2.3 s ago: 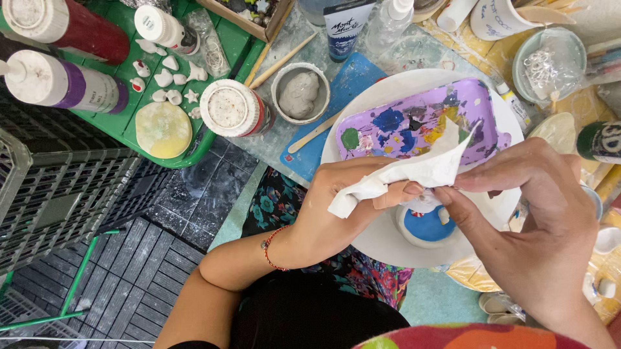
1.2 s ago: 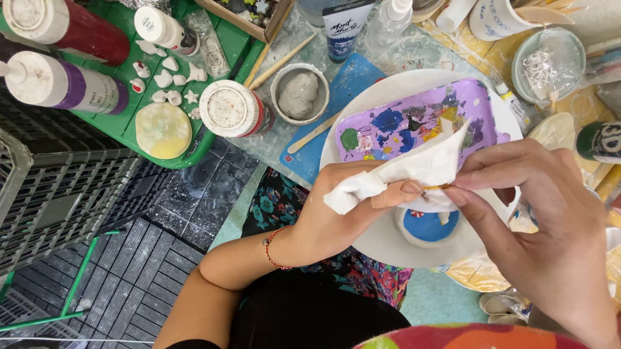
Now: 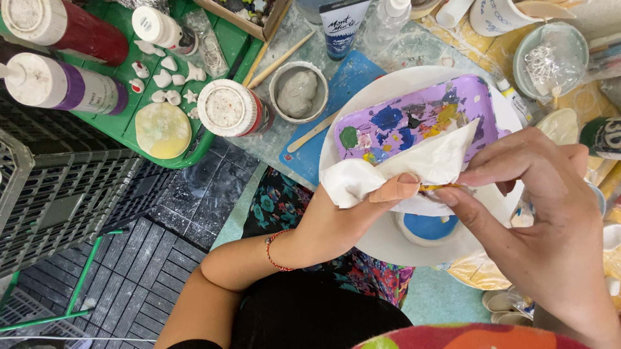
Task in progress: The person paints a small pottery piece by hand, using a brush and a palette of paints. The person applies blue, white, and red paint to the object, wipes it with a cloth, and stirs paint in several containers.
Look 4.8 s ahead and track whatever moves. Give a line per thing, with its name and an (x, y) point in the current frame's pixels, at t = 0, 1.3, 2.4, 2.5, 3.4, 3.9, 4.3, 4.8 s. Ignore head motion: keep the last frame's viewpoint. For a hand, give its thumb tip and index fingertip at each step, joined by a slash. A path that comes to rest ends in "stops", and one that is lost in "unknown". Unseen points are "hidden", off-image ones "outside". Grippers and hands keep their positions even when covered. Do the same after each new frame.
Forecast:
white tissue: (415, 169) (411, 167) (414, 167) (415, 167) (412, 161) (409, 158) stops
thin yellow paintbrush: (444, 186) (455, 185) (484, 181) (487, 182) (483, 177) (478, 168) (471, 170) (492, 165)
left hand: (407, 190)/(415, 187) (409, 196)/(420, 180) (411, 198)/(421, 184) (415, 197)/(422, 186) (416, 186)/(425, 174) (414, 187)/(421, 180) (410, 188)/(417, 185) (407, 180)/(416, 168)
right hand: (441, 197)/(471, 182) (453, 196)/(480, 176) (464, 195)/(519, 195) (462, 192)/(518, 195) (460, 184)/(518, 191) (450, 183)/(516, 188) (432, 187)/(496, 183) (447, 179)/(469, 158)

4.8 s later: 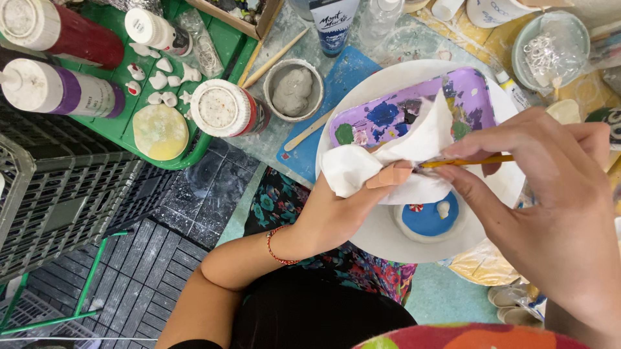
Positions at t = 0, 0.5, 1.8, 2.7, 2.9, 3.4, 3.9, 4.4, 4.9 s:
thin yellow paintbrush: (485, 160) (487, 163) (483, 162) (468, 170) (453, 169) (442, 173) (460, 177) (461, 176) (455, 175)
left hand: (401, 177)/(412, 165) (408, 179)/(418, 170) (402, 183)/(407, 179) (393, 178)/(407, 163) stops
right hand: (442, 175)/(462, 153) (443, 181)/(467, 154) (432, 182)/(494, 171) (444, 176)/(449, 158) (440, 180)/(439, 155) (442, 178)/(433, 159) (447, 185)/(456, 174) (450, 185)/(460, 176) (437, 167)/(469, 171)

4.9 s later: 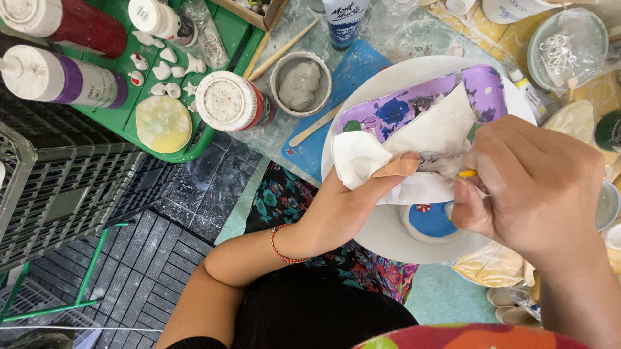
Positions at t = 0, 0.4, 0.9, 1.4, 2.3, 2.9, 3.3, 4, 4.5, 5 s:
white tissue: (412, 142) (413, 142) (414, 146) (413, 138) (378, 146) (380, 158) (391, 151) (399, 135) (377, 88) outside
thin yellow paintbrush: (469, 174) (469, 177) (473, 189) (506, 191) (489, 175) (464, 171) (506, 159) (494, 98) (513, 113) (592, 0)
left hand: (402, 172)/(418, 159) (403, 173)/(417, 160) (401, 179)/(416, 162) (393, 177)/(410, 158) (374, 130)/(424, 95) (394, 148)/(435, 127) (388, 136)/(428, 115) (396, 130)/(419, 97) (388, 72)/(433, 41) (356, 102)/(363, 13)
right hand: (450, 165)/(483, 171) (449, 169)/(485, 172) (446, 163)/(481, 180) (468, 168)/(449, 149) (410, 175)/(403, 138) (414, 169)/(428, 152) (447, 167)/(493, 131) (441, 139)/(457, 82) (417, 118)/(414, 87) (492, 22)/(499, 14)

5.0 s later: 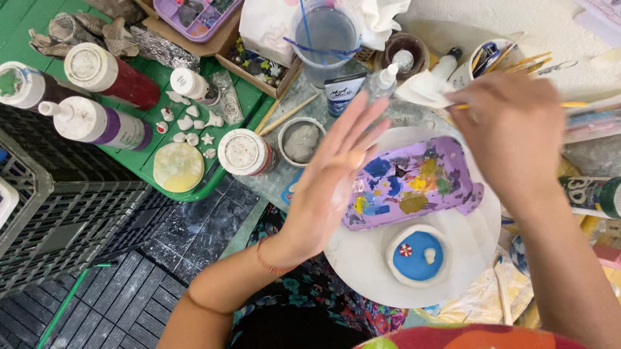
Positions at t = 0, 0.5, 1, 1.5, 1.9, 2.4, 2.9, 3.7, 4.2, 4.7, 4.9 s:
white tissue: (425, 90) (401, 98) (418, 107) stops
thin yellow paintbrush: (519, 106) (458, 96) (427, 101) (280, 169) (226, 160) (237, 166) (224, 153) (310, 162) (272, 164) (247, 163) (246, 164)
red paint jar: (262, 157) (262, 157) (262, 157) (237, 180) (248, 173) (236, 168) (228, 161) stops
white jar lid: (242, 152) (242, 152) (242, 152) (242, 152) (228, 167) (233, 162) (177, 185) (197, 173) stops
left hand: (354, 162)/(361, 98) (333, 180)/(340, 126) (289, 216)/(288, 175) (275, 184)/(182, 139) (268, 174)/(233, 141) (268, 178)/(207, 129) (216, 198)/(123, 152) (220, 180)/(158, 153) (224, 179)/(165, 154) stops
right hand: (454, 110)/(458, 105) (421, 107)/(414, 105) (413, 108)/(411, 93) (256, 201)/(266, 147) (229, 197)/(196, 148) (247, 191)/(205, 145) (220, 177)/(208, 130) (320, 158)/(297, 151) (273, 169)/(265, 156) (251, 170)/(234, 158) (251, 170)/(233, 160)

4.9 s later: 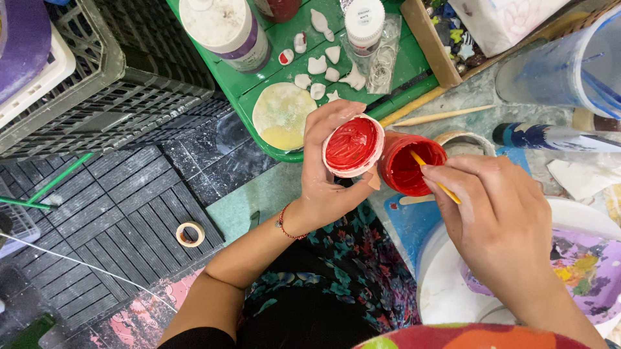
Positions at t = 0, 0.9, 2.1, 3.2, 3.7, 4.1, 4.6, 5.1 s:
thin yellow paintbrush: (439, 180) (544, 214) (603, 325) (586, 321) (584, 323) (609, 333) (602, 283) (484, 235)
red paint jar: (411, 164) (411, 164) (442, 172) (437, 170) (435, 170) (413, 162) (426, 240) (389, 255)
white jar lid: (352, 145) (366, 160) (419, 167) (413, 161) (411, 161) (387, 151) (455, 203) (442, 205)
left hand: (377, 167)/(346, 115) (392, 199)/(380, 134) (454, 210)/(454, 145) (453, 201)/(428, 124) (453, 201)/(407, 126) (439, 188)/(418, 127) (457, 274)/(475, 178) (435, 281)/(467, 157)
right hand: (429, 184)/(433, 171) (576, 219)/(561, 223) (613, 337)/outside (592, 331)/(613, 343) (590, 332)/(610, 344) outside (564, 280)/(569, 268) (429, 249)/(472, 229)

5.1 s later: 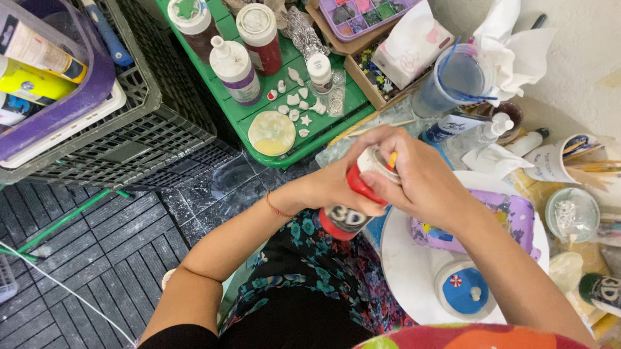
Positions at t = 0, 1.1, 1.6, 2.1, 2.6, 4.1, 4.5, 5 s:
thin yellow paintbrush: (393, 159) (399, 91) (381, 112) (283, 67) (113, 106) (41, 99) (128, 102) (415, 156)
red paint jar: (349, 208) (369, 153) (341, 158) (253, 148) (114, 177) outside outside hidden
white jar lid: (378, 165) (384, 137) (350, 144) (247, 133) (79, 169) outside outside hidden
left hand: (378, 213)/(391, 136) (386, 175)/(362, 103) (364, 184)/(335, 107) (294, 160)/(242, 100) (192, 169)/(105, 134) outside (158, 137)/(147, 111) (421, 167)/(418, 178)
right hand: (364, 176)/(386, 156) (373, 146)/(409, 113) (353, 165)/(365, 120) (264, 142)/(278, 94) (133, 178)/(137, 131) (86, 160)/(64, 141) (175, 159)/(163, 151) (485, 209)/(471, 199)

